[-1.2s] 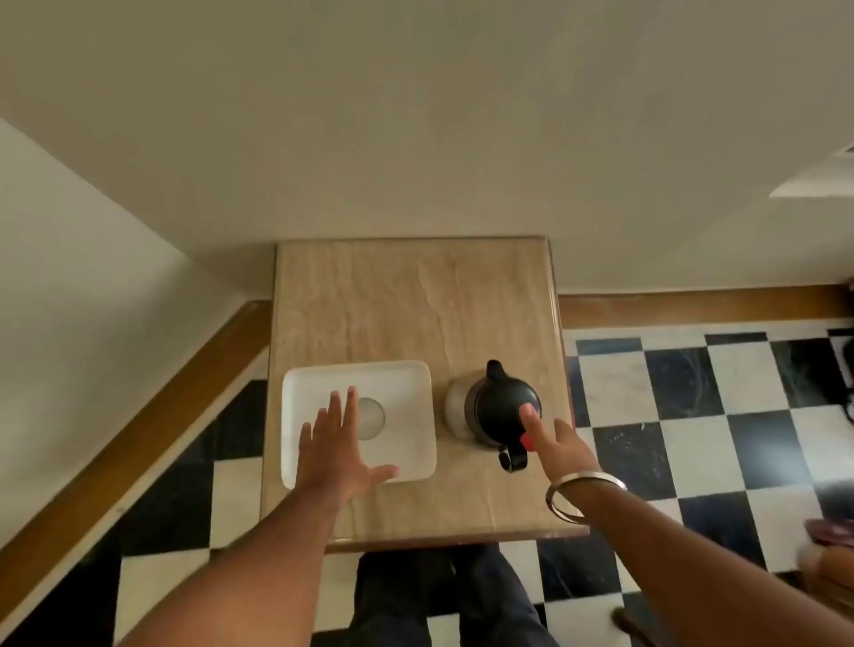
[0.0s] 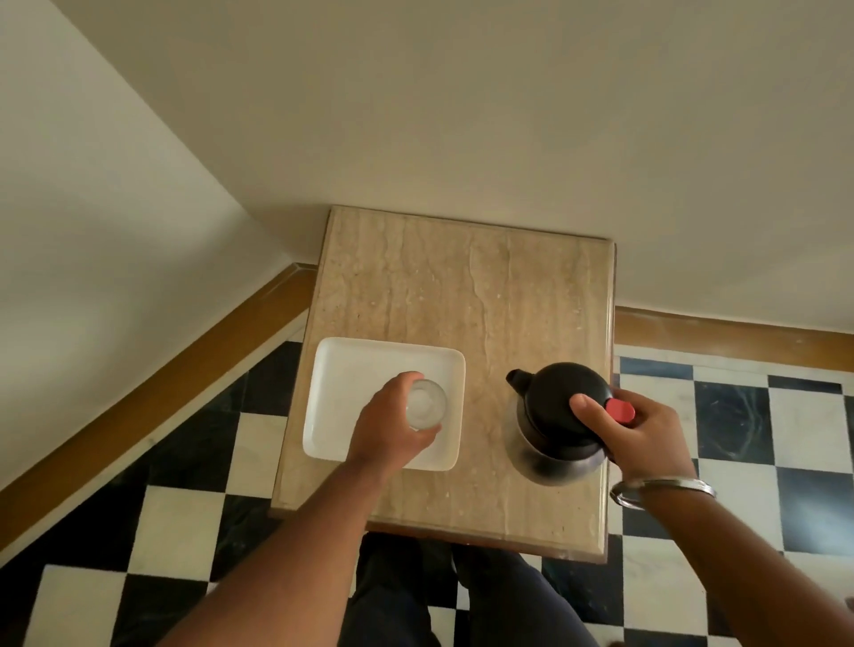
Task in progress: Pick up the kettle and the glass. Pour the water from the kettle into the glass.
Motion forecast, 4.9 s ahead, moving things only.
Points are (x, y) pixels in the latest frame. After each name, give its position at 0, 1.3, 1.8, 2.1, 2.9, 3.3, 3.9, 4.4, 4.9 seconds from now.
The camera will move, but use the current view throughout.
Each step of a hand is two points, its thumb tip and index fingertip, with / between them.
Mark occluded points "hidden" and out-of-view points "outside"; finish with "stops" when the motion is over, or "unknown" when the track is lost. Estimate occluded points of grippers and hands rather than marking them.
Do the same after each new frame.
small clear drinking glass: (423, 404) (415, 339) (549, 269) (634, 270) (701, 319) (723, 343) (673, 304) (615, 269) (580, 274)
left hand: (445, 431)/(421, 376) (461, 408)/(428, 260) (640, 376)/(555, 142) (753, 394)/(669, 104) (841, 445)/(804, 116) unknown

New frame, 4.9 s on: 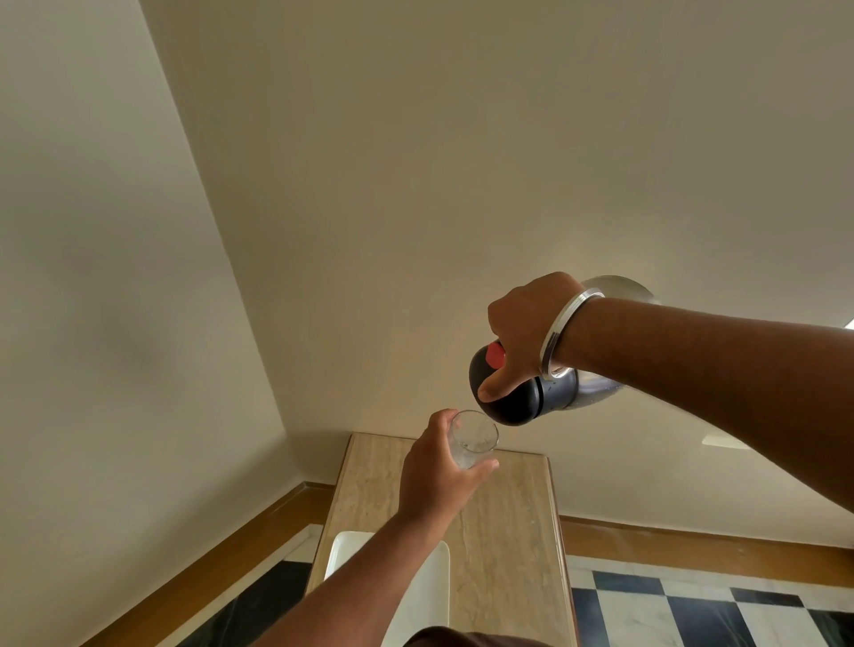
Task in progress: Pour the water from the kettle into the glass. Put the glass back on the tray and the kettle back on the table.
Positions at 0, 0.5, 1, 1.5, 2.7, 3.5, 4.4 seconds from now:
steel kettle with black lid: (562, 363) (557, 364) (549, 365) (553, 363) (530, 439) (509, 525) (501, 585)
small clear drinking glass: (472, 439) (474, 442) (471, 439) (473, 440) (449, 455) (423, 526) (396, 583)
left hand: (500, 461)/(456, 412) (504, 465)/(458, 415) (499, 458)/(457, 410) (500, 459)/(459, 412) (476, 476)/(442, 431) (447, 546)/(416, 500) (411, 603)/(392, 562)
right hand: (477, 390)/(520, 343) (473, 392)/(516, 347) (468, 392)/(510, 348) (469, 395)/(510, 347) (463, 402)/(513, 398) (526, 476)/(535, 512) (528, 581)/(535, 588)

